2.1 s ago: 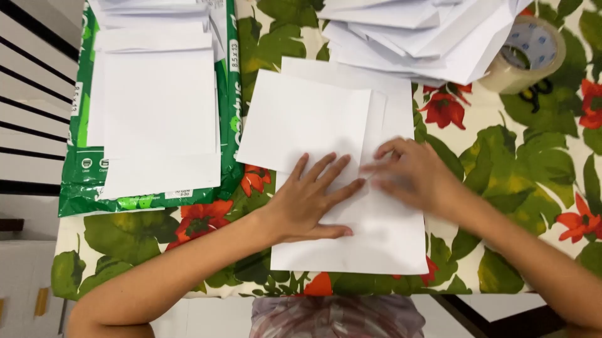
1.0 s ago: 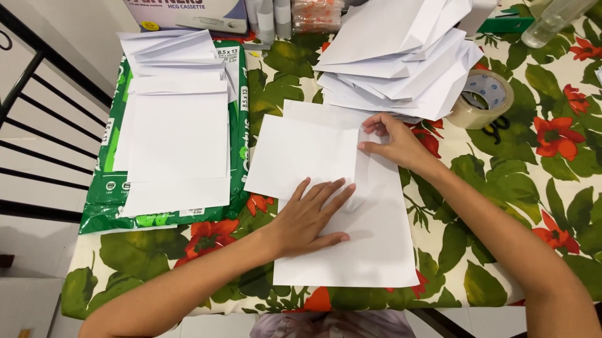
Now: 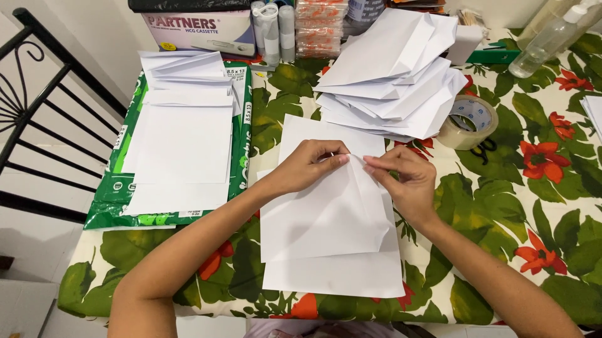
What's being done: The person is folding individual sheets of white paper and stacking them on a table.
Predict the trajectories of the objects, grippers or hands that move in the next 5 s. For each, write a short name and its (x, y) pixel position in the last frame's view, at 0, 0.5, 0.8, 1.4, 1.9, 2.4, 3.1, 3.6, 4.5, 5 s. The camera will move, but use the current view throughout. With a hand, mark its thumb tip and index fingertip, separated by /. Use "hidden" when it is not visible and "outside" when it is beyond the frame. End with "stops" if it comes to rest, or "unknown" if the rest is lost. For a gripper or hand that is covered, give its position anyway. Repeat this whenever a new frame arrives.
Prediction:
folded white paper: (325, 214) (319, 212) (316, 214) (319, 218) (318, 215) (317, 214) (321, 202) (380, 56) (369, 61) (369, 61)
folded white paper: (184, 139) (184, 139) (184, 139) (184, 139) (184, 139) (184, 139) (184, 139) (184, 139) (186, 132) (186, 111)
flat white paper sheet: (334, 268) (334, 268) (334, 268) (334, 268) (334, 268) (334, 268) (334, 268) (328, 214) (326, 197) (364, 171)
left hand: (346, 158)/(349, 168) (349, 162)/(347, 174) (355, 168)/(349, 178) (354, 169)/(350, 182) (352, 165)/(347, 185) (360, 182)/(356, 189) (343, 154)/(340, 162) (322, 266)/(340, 229) (166, 100)/(165, 93) (173, 55)/(172, 42)
right hand: (365, 168)/(367, 158) (365, 174)/(361, 177) (365, 176)/(361, 179) (362, 187)/(362, 183) (360, 192)/(362, 187) (359, 195)/(360, 191) (377, 185)/(363, 188) (433, 49)/(440, 55) (334, 222)/(327, 180) (330, 185)/(325, 153)

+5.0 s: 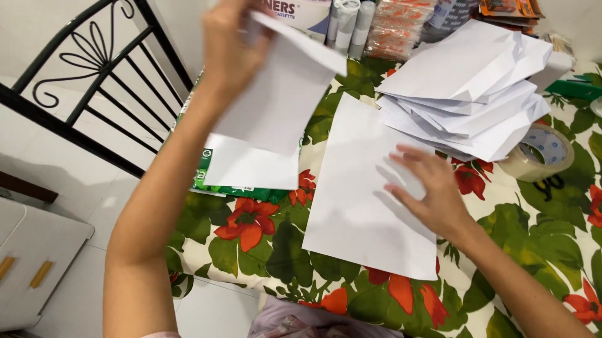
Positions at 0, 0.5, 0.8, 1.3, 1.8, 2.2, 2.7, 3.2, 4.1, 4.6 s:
folded white paper: (277, 86) (423, 174) (419, 165) (369, 170) (369, 163) (367, 163) (367, 163) (367, 162) (371, 165) (381, 167)
left hand: (268, 30)/(272, 18) (405, 198)/(414, 139) (383, 162)/(388, 165) (370, 251)/(382, 217) (372, 257)/(384, 223) (373, 254)/(383, 223) (375, 258)/(387, 226) (375, 262)/(385, 224) (365, 235)/(378, 212) (369, 219)/(370, 217)
right hand: (387, 187)/(389, 154) (444, 171)/(443, 166) (439, 207)/(446, 204) (404, 224)/(400, 220) (396, 222)/(399, 218) (398, 222)/(401, 221) (397, 222)/(401, 220) (398, 221)/(402, 221) (395, 207)/(393, 203) (395, 205)/(397, 209)

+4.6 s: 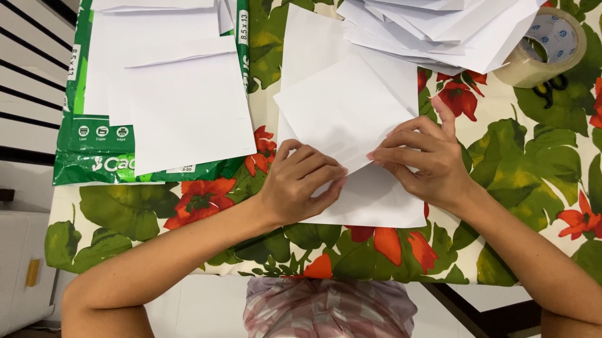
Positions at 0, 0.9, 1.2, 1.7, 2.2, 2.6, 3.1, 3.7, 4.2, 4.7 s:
folded white paper: (346, 115) (345, 114) (338, 107) (333, 101) (333, 101) (334, 102) (333, 102) (334, 105) (331, 106) (361, 175)
left hand: (343, 177)/(343, 175) (342, 172)/(349, 167) (339, 170)/(347, 168) (353, 214)/(359, 170) (357, 223)/(365, 175) (358, 225)/(367, 174) (363, 224)/(366, 173) (364, 225)/(364, 175) (365, 225)/(370, 170) (389, 137)/(420, 77)
right hand: (372, 154)/(375, 158) (355, 182)/(368, 168) (371, 173)/(369, 178) (380, 166)/(381, 163) (379, 167)/(382, 163) (378, 168)/(383, 165) (376, 166)/(382, 162) (397, 156)/(415, 149) (406, 101)/(420, 71) (420, 136)/(421, 107)

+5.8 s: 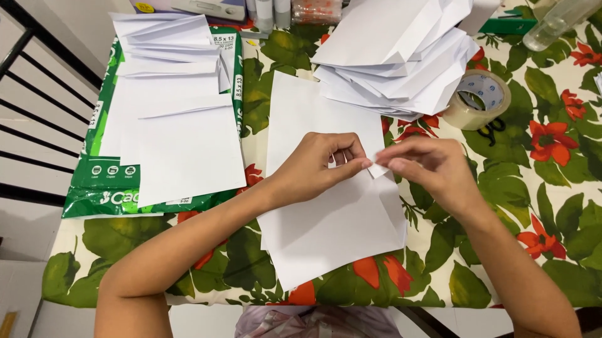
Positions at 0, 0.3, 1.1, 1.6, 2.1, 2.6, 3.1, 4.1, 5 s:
folded white paper: (329, 223) (328, 228) (325, 232) (330, 230) (362, 114) (362, 61) stops
folded white paper: (190, 150) (190, 150) (190, 150) (190, 150) (190, 150) (200, 149) (225, 151) (306, 169) (301, 170)
left hand: (366, 164)/(361, 169) (367, 171)/(363, 177) (365, 175)/(355, 182) (365, 178)/(359, 184) (277, 138)/(269, 91) (162, 127)/(147, 96) (202, 94)/(196, 73) (308, 213)/(321, 187) (334, 254)/(342, 208)
right hand: (389, 163)/(379, 157) (382, 171)/(376, 175) (367, 178)/(365, 179) (379, 187)/(382, 189) (420, 84)/(429, 93) (452, 33)/outside (336, 148)/(332, 124) (363, 198)/(357, 198) (353, 202)/(358, 199)

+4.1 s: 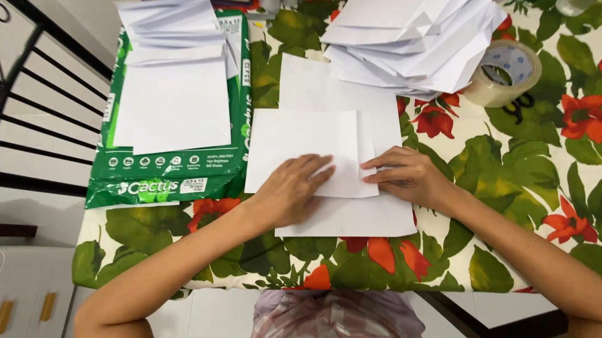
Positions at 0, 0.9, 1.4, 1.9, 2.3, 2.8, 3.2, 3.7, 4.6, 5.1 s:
folded white paper: (315, 153) (309, 152) (309, 152) (308, 152) (306, 152) (311, 154) (328, 187) (325, 189) (320, 200) (319, 207)
left hand: (317, 198)/(330, 171) (343, 239)/(352, 192) (349, 243)/(357, 194) (349, 237)/(356, 196) (345, 230)/(355, 197) (346, 235)/(359, 195) (354, 130)/(357, 132) (357, 128)/(359, 138) (367, 147)/(360, 154) (369, 155)/(362, 161)
right hand: (374, 182)/(366, 182) (363, 186)/(368, 182) (365, 186)/(369, 183) (369, 201)/(358, 183) (378, 204)/(368, 169) (358, 132)/(360, 113) (366, 138)/(367, 114) (378, 141)/(369, 144) (373, 163)/(367, 158) (368, 171)/(367, 165)

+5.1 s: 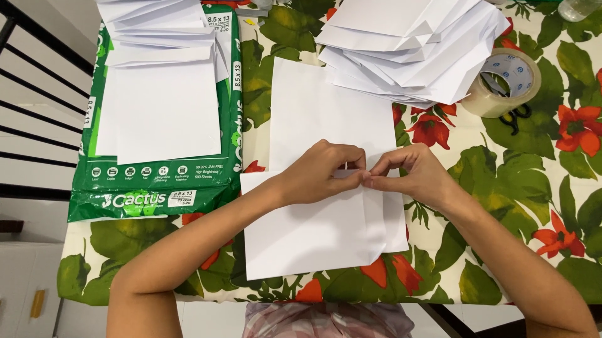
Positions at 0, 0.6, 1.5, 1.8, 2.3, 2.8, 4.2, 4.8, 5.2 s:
folded white paper: (313, 223) (320, 204) outside stops
folded white paper: (166, 104) (166, 104) (174, 107) (182, 111) (329, 143) (318, 150) (314, 149) stops
left hand: (365, 175)/(357, 180) (340, 135)/(337, 139) (133, 78)/(122, 55) (123, 45)/(123, 35) (321, 188)/(309, 113) (294, 175)/(311, 159) (340, 251)/(347, 209) (342, 254)/(349, 206) (348, 254)/(352, 202)
right hand: (363, 188)/(362, 182) (394, 178)/(392, 182) outside (421, 89)/(422, 70) (370, 143)/(351, 146) (378, 189)/(368, 192) (365, 197)/(365, 193) (361, 196)/(366, 193) (364, 192)/(368, 191)

